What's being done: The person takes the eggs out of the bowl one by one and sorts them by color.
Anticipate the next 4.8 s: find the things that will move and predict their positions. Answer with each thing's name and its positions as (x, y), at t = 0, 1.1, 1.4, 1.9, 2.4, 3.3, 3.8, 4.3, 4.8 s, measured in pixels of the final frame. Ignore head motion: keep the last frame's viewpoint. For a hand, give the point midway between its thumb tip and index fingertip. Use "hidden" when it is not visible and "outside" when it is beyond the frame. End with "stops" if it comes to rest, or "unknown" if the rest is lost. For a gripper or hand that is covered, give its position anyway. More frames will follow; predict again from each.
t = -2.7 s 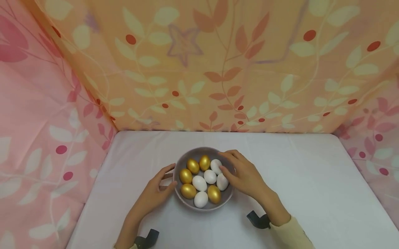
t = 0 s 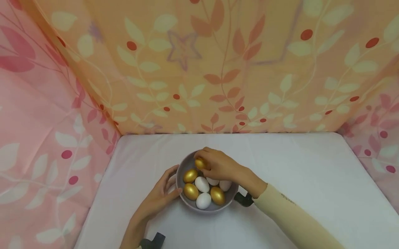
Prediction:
golden egg: (200, 163) (233, 158) (240, 158) (243, 163) (246, 166) (244, 167) (238, 167) stops
right hand: (198, 167) (231, 160) (238, 159) (241, 163) (243, 166) (244, 164) (239, 156) (229, 149) (217, 153)

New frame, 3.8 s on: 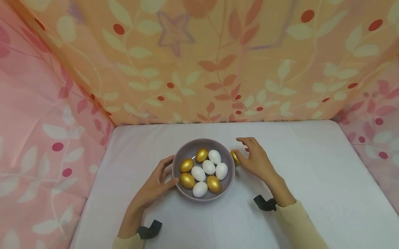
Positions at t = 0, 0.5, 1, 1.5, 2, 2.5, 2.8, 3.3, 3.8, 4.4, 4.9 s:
golden egg: (202, 155) (202, 155) (202, 155) (202, 155) (198, 158) (197, 158) (195, 158) (196, 153) (212, 144) (234, 145) (244, 150)
right hand: (235, 147) (225, 140) (213, 144) (199, 156) (194, 161) (194, 161) (190, 161) (193, 156) (209, 147) (233, 145) (244, 149)

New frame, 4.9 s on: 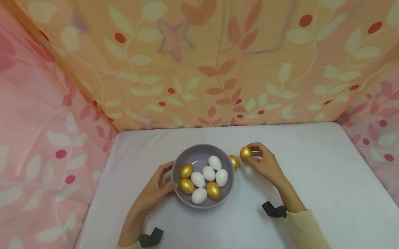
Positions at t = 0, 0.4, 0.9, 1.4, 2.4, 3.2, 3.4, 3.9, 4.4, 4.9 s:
right hand: (246, 153) (246, 158) (243, 160) (243, 160) (224, 150) (189, 166) (186, 169) (184, 175) (183, 173) (187, 167)

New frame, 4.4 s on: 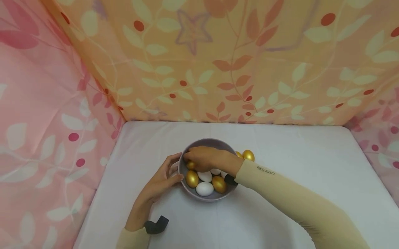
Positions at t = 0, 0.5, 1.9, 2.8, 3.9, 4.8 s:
golden egg: (191, 165) (197, 158) (242, 148) (259, 149) (263, 155) (260, 155)
right hand: (189, 166) (194, 161) (240, 148) (258, 148) (260, 153) (261, 149)

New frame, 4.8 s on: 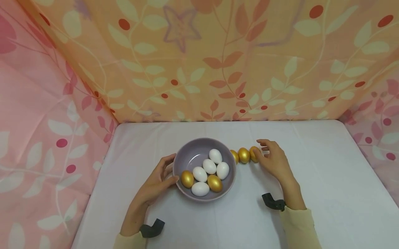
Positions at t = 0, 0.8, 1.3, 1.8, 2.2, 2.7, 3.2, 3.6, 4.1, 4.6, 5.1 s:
golden egg: (187, 179) (187, 179) (187, 179) (187, 179) (187, 179) (187, 176) (185, 173) (185, 174) (189, 163) (196, 155) (204, 150)
right hand: (255, 146) (232, 147) (209, 154) (190, 166) (185, 174) (184, 178) (183, 177) (181, 177) (185, 165) (194, 158) (202, 152)

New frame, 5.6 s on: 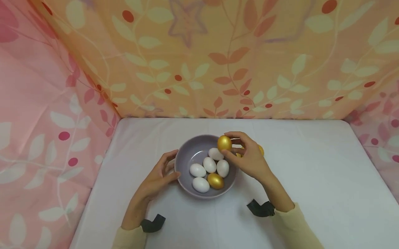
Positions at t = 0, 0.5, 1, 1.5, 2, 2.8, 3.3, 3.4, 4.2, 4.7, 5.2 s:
golden egg: (224, 144) (233, 147) (245, 143) (262, 141) (268, 143) (270, 149) (270, 151) (270, 150) (270, 150) (270, 150) hidden
right hand: (223, 146) (232, 148) (244, 144) (260, 139) (268, 141) (269, 147) (269, 149) (269, 148) (275, 145) (272, 142) (239, 144)

